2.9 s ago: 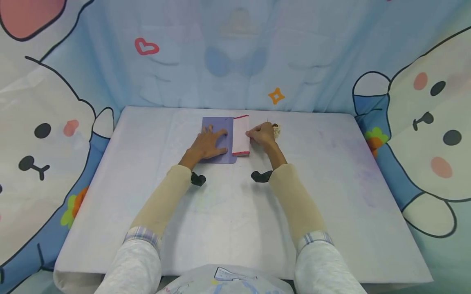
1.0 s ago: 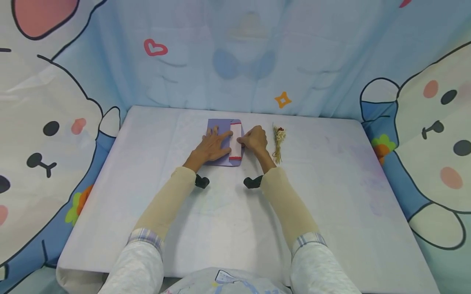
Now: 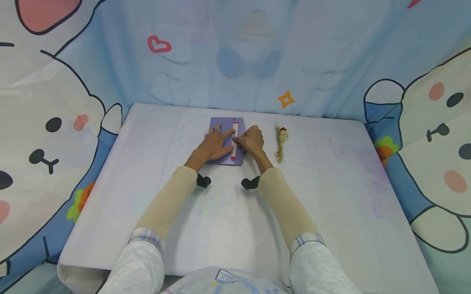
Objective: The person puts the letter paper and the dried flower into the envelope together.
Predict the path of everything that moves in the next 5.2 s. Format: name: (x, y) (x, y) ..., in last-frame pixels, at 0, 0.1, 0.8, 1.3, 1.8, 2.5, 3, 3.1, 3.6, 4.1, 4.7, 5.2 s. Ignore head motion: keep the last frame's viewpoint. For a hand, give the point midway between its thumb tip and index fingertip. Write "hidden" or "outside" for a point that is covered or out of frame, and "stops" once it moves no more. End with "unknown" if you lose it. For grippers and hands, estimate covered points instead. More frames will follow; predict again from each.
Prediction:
small dried flower bouquet: (281, 142) (281, 142) (281, 142) (281, 142) (281, 142) (281, 142) (282, 136) (283, 136) (282, 137) (282, 137) (279, 135) (268, 130)
right hand: (249, 140) (249, 140) (248, 139) (246, 138) (246, 136) (275, 127) (292, 133) (294, 135) (293, 139) (294, 139) (292, 137) (281, 132)

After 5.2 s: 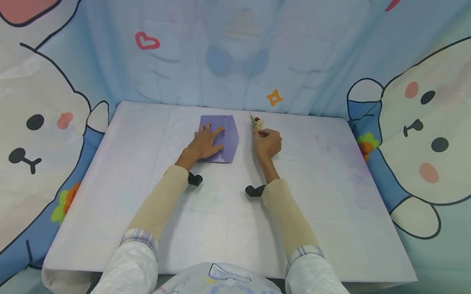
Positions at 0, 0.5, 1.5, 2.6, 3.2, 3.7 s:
small dried flower bouquet: (258, 127) (245, 126) (235, 130) (223, 135) (222, 125) hidden
right hand: (270, 130) (259, 128) (249, 132) (242, 131) (236, 132) (235, 133)

